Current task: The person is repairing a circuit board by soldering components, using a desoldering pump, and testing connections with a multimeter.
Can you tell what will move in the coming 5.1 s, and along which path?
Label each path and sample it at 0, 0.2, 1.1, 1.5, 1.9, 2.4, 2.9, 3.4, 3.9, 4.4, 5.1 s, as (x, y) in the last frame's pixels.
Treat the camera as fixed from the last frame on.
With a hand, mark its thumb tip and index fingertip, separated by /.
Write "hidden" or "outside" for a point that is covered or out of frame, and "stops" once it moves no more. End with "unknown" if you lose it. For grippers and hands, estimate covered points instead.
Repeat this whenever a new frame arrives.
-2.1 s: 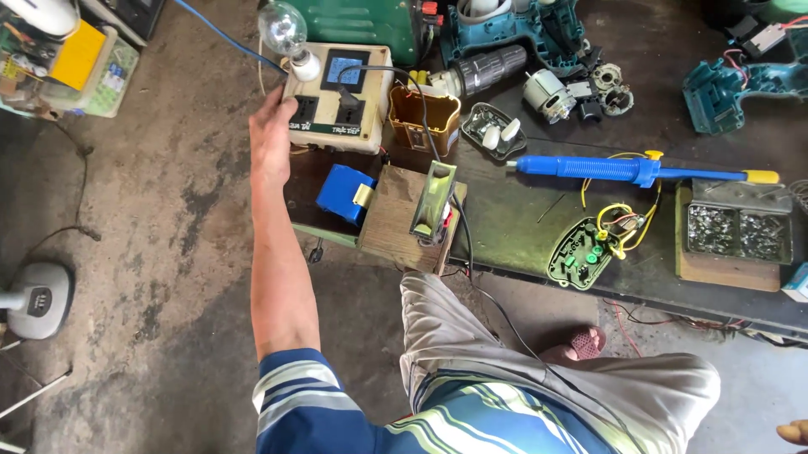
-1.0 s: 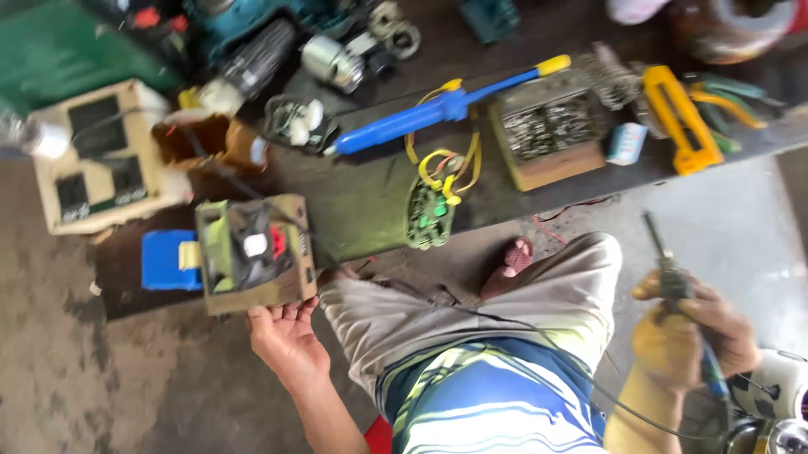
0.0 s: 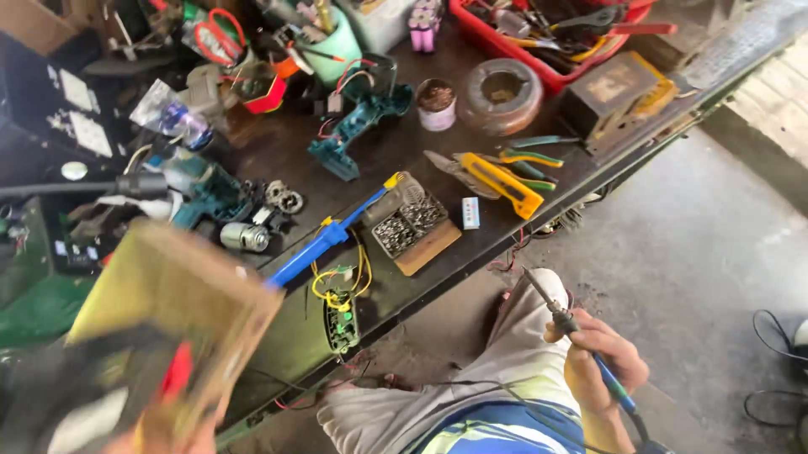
wooden block with mounted fixture: (151, 334) (333, 115) (504, 90) stops
soldering iron with blue handle: (591, 356) (622, 361) (603, 314) (498, 244) (424, 209) (430, 208) (441, 206) (441, 206) (440, 157) hidden hidden
blue desoldering pump: (328, 237) (328, 237) (328, 237) (328, 237) (330, 232) (167, 299) (231, 307) (242, 294) (245, 293) outside outside
soldering stand with tray of solder scraps: (410, 227) (410, 227) (410, 227) (410, 227) (410, 227) (410, 227) (410, 227) (403, 218) (385, 195) (337, 186) (272, 186)
left hand: (157, 357)/(173, 314) (319, 177)/(330, 169) (499, 218)/(486, 183) (260, 301)/(260, 288) (305, 270)/(291, 250) (198, 339)/(183, 328) (252, 341)/(245, 334) (257, 329)/(250, 325) (258, 330)/(254, 325) (356, 414)/(356, 410) outside
right hand: (575, 356)/(576, 338) (612, 363)/(611, 345) (603, 324)/(613, 314) (465, 219)/(468, 219) (397, 195)/(410, 188) (389, 216)/(410, 174) (399, 219)/(424, 186) (378, 254)/(423, 199) (362, 227)/(400, 164) (321, 222)/(364, 155) (261, 217)/(283, 145)

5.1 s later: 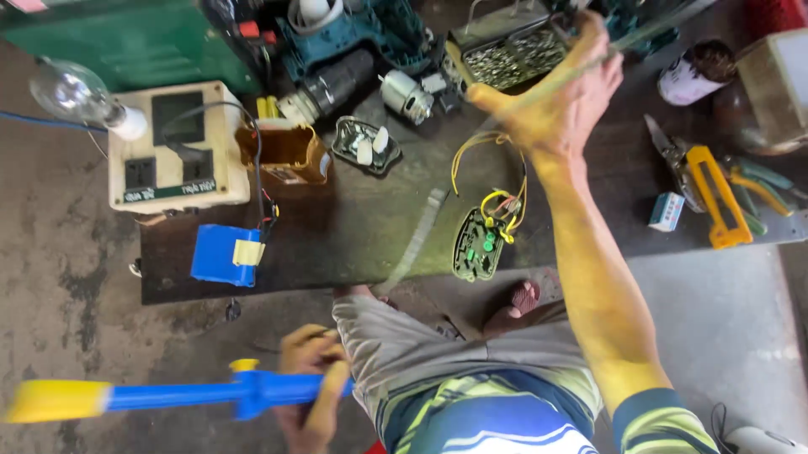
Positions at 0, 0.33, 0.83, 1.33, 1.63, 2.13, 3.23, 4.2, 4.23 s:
blue desoldering pump: (259, 391) (209, 306) (277, 270) (296, 275) (302, 287) (354, 316) (417, 303) (640, 185) (640, 185)
soldering stand with tray of solder scraps: (508, 57) (488, 7) (482, 13) (476, 18) stops
small blue and white box: (667, 212) (667, 212) (667, 212) (667, 212) (667, 212) (667, 212) (667, 186) (706, 173) (690, 160)
left hand: (347, 362)/(344, 358) (297, 315)/(292, 285) (320, 289)/(297, 262) (335, 292)/(328, 279) (347, 301)/(317, 274) (404, 318)/(400, 305) (488, 339)/(474, 309) (641, 277)/(640, 245) (634, 292)/(640, 264)
right hand: (474, 88)/(588, 14) (458, 35)/outside unknown

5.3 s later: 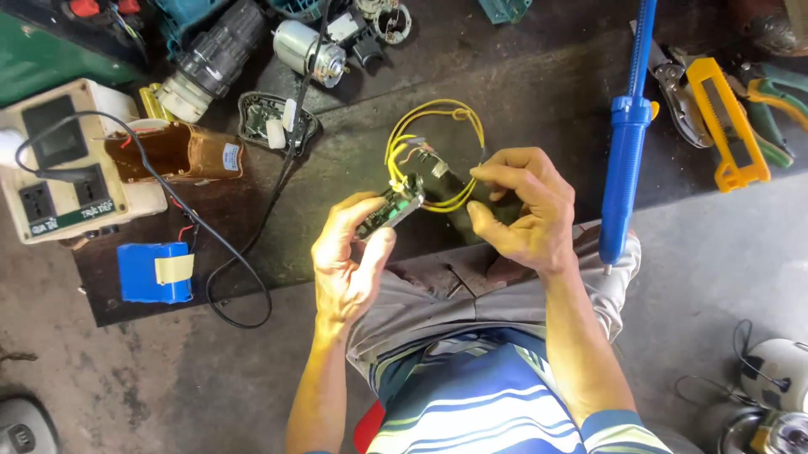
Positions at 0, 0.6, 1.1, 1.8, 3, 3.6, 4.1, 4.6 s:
black plastic housing with green parts: (389, 211) (391, 230) (361, 163) (387, 156) stops
small green circuit board with yellow wires: (432, 161) (451, 183) (461, 205) (452, 199) (447, 217) (400, 209) (458, 209) (455, 165)
left hand: (390, 234)/(381, 204) (383, 244)/(387, 217) (345, 190)/(339, 160) (438, 234)/(437, 195) (429, 238)/(427, 198) (409, 233)/(397, 188) (462, 229)/(481, 190) (376, 300)/(376, 300)
right hand: (472, 198)/(475, 176) (453, 189)/(453, 167) (474, 196)/(468, 168) (448, 230)/(451, 178) (436, 245)/(445, 190) (466, 220)/(490, 132) (515, 192)/(519, 160) (519, 305)/(516, 295)

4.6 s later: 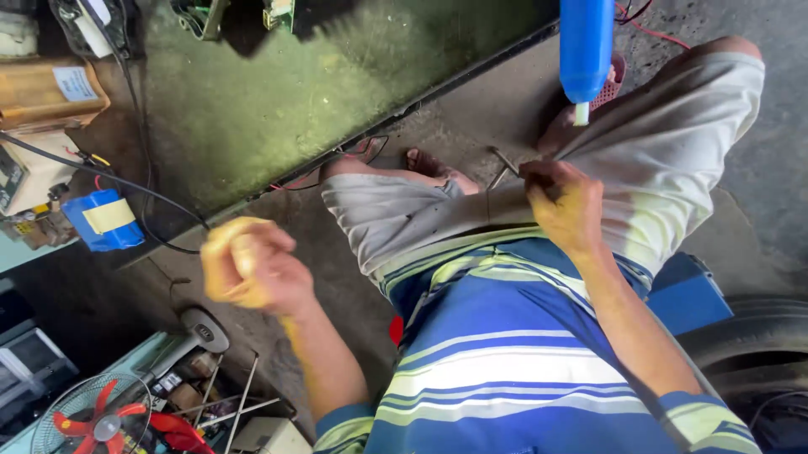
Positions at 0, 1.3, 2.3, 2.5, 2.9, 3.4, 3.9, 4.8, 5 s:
small green circuit board with yellow wires: (280, 13) (280, 13) (280, 13) (280, 13) (280, 13) (280, 13) (280, 13) (356, 112) (350, 112)
analog multimeter: (244, 259) (258, 281) (200, 151) (193, 142) stops
red test probe: hidden (478, 183) (429, 195) (422, 194) (279, 271) (229, 329) (171, 248) (305, 232) (311, 227)
black test probe: (505, 163) (494, 182) (456, 203) (450, 200) (352, 279) (341, 234) outside outside outside
left hand: (259, 219)/(265, 218) (305, 323)/(185, 272) (243, 258)/(173, 226) (201, 280)/(176, 247) (237, 313)/(230, 290) (246, 311)/(253, 271) (189, 266)/(175, 191) (330, 210)/(304, 167) (339, 206)/(320, 155)
right hand: (527, 183)/(519, 172) (508, 220)/(499, 213) (446, 249)/(441, 198) (436, 253)/(435, 201) (349, 324)/(343, 287) (358, 264)/(345, 214) (248, 41)/(209, 9) (328, 63)/(294, 2) (330, 71)/outside

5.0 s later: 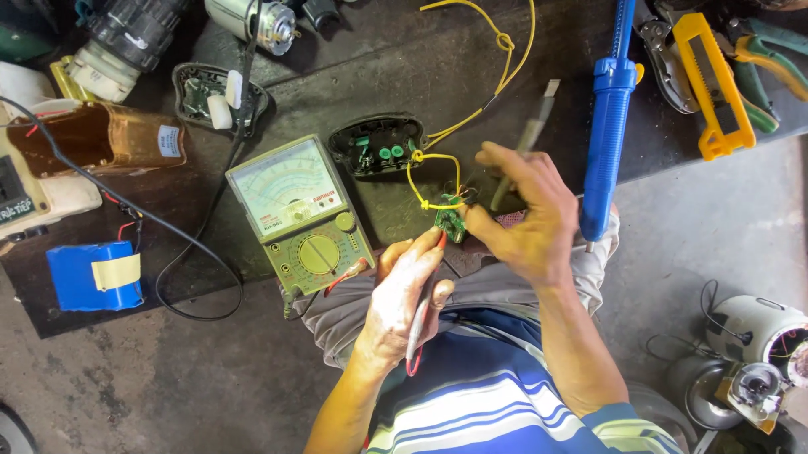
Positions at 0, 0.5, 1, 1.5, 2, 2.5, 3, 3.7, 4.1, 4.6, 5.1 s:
red test probe: (424, 296) (427, 280) (432, 286) (435, 275) (442, 271) (444, 270) (449, 271) (448, 271) (447, 275) (454, 272) (459, 272)
black test probe: (530, 136) (560, 218) (590, 229) (527, 207) (517, 214) stops
left hand: (452, 283)/(442, 247) (453, 279)/(447, 243) (452, 272)/(449, 236) (453, 260)/(448, 227) (456, 253)/(453, 224) (457, 250)/(453, 224) (460, 250)/(456, 224) (459, 249)/(453, 222) (459, 253)/(453, 227) (465, 248)/(460, 225) (468, 244)/(461, 224)
right hand: (468, 198)/(491, 150) (540, 247)/(539, 230) (570, 221)/(573, 224) (481, 208)/(484, 200) (469, 206)/(477, 195) (473, 202)/(477, 195) (470, 201)/(475, 196) (466, 199)/(471, 192) stops

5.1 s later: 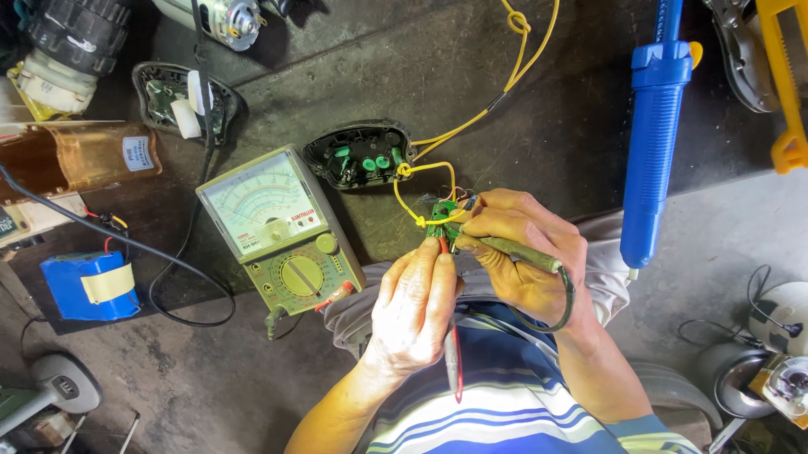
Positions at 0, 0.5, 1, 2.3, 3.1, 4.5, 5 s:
red test probe: (448, 313) (410, 321) (359, 280) (363, 273) (366, 272) (434, 313) (433, 313)
left hand: (462, 278)/(454, 258) (434, 294)/(426, 258) (385, 262)/(389, 234) (387, 259)/(393, 232) (394, 261)/(400, 232) (454, 274)/(442, 254) (454, 286)/(441, 258)
right hand: (458, 235)/(464, 224) (458, 238)/(465, 226) (454, 240)/(466, 228) (463, 246)/(471, 233) (459, 248)/(470, 234) (470, 243)/(468, 229) (479, 242)/(476, 229)

